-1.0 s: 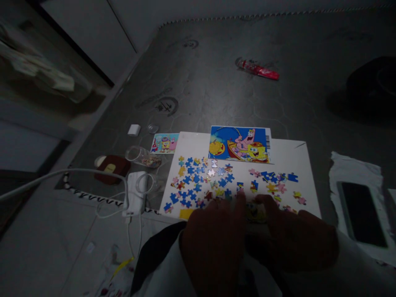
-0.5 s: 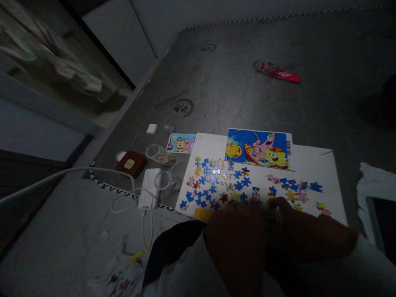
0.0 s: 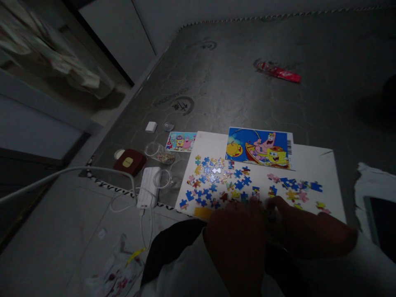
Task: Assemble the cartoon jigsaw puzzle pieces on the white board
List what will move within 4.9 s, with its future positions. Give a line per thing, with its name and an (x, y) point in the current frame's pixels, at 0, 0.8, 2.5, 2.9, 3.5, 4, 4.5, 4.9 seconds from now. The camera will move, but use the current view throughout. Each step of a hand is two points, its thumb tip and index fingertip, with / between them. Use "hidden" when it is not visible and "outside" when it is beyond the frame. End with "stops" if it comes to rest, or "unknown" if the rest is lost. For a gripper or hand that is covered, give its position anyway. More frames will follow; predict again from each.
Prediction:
left hand: (238, 220)/(248, 203) (243, 218)/(252, 204) (244, 220)/(251, 204) (245, 217)/(251, 205) (241, 220)/(249, 211) (241, 224)/(252, 206) (241, 224)/(249, 212) (241, 225)/(248, 213)
right hand: (271, 223)/(264, 210) (272, 228)/(260, 203) (274, 232)/(268, 212) (275, 232)/(268, 211) (274, 221)/(273, 211) (269, 218)/(267, 206) unknown

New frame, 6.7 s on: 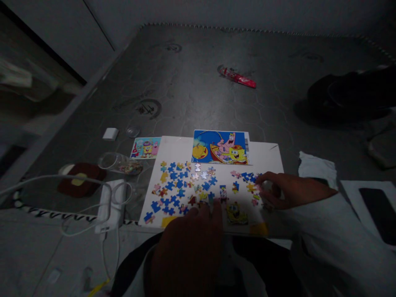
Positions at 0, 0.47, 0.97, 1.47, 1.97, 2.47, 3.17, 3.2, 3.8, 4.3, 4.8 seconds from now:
right hand: (261, 190)/(255, 184) (260, 189)/(254, 183) (261, 189)/(259, 189) (261, 192)/(258, 191) (263, 188)/(258, 188) (265, 194)/(259, 193) (266, 196)/(261, 195) (266, 197)/(261, 196) (267, 191)/(258, 188) (263, 187)/(257, 184) (239, 191)/(236, 183)

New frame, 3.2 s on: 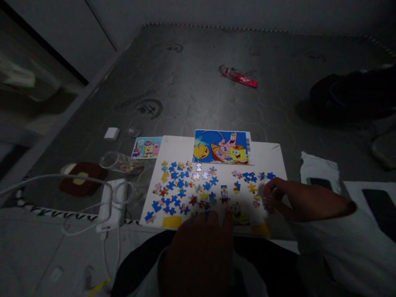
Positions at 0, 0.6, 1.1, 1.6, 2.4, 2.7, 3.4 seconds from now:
left hand: (216, 232)/(228, 217) (217, 231)/(228, 213) (208, 233)/(224, 208) (209, 232)/(222, 219) (209, 238)/(222, 217) (212, 239)/(223, 219) (213, 236)/(223, 224)
right hand: (268, 197)/(263, 196) (269, 192)/(260, 189) (264, 188)/(259, 184) (240, 191)/(237, 183) (243, 188)/(237, 183) (242, 189)/(237, 184) (242, 190)/(239, 192)

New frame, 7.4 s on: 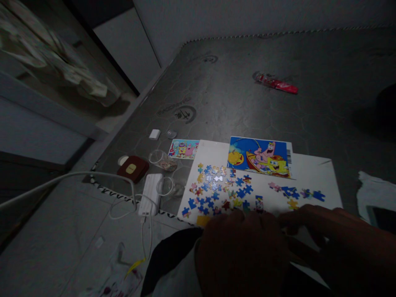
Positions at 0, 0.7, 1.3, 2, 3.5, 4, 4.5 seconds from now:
left hand: (262, 224)/(257, 234) (263, 227)/(259, 235) (269, 222)/(266, 229) (260, 227)/(261, 235) (259, 225)/(255, 238) (261, 230)/(255, 243) (255, 231)/(257, 243)
right hand: (286, 226)/(278, 225) (299, 237)/(278, 225) (280, 233)/(266, 218) (290, 232)/(272, 230) (281, 232)/(263, 220) (284, 233)/(268, 227) (287, 237)/(268, 231)

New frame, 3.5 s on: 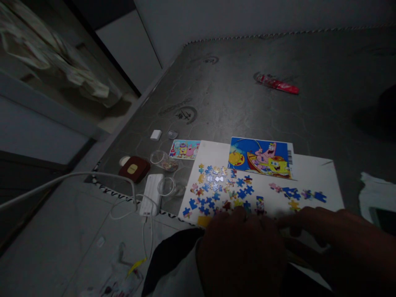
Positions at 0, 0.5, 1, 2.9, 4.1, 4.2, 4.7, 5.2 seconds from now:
left hand: (260, 226)/(256, 239) (261, 231)/(256, 244) (256, 232)/(257, 243) (265, 239)/(261, 252) (249, 228)/(256, 237) (249, 227)/(256, 236) (261, 226)/(259, 234) (252, 227)/(254, 233)
right hand: (282, 234)/(264, 221) (285, 234)/(268, 227) (288, 238)/(269, 232) (290, 241)/(273, 236) (293, 227)/(278, 241) (294, 230)/(279, 243) (304, 241)/(280, 246) (281, 231)/(274, 236)

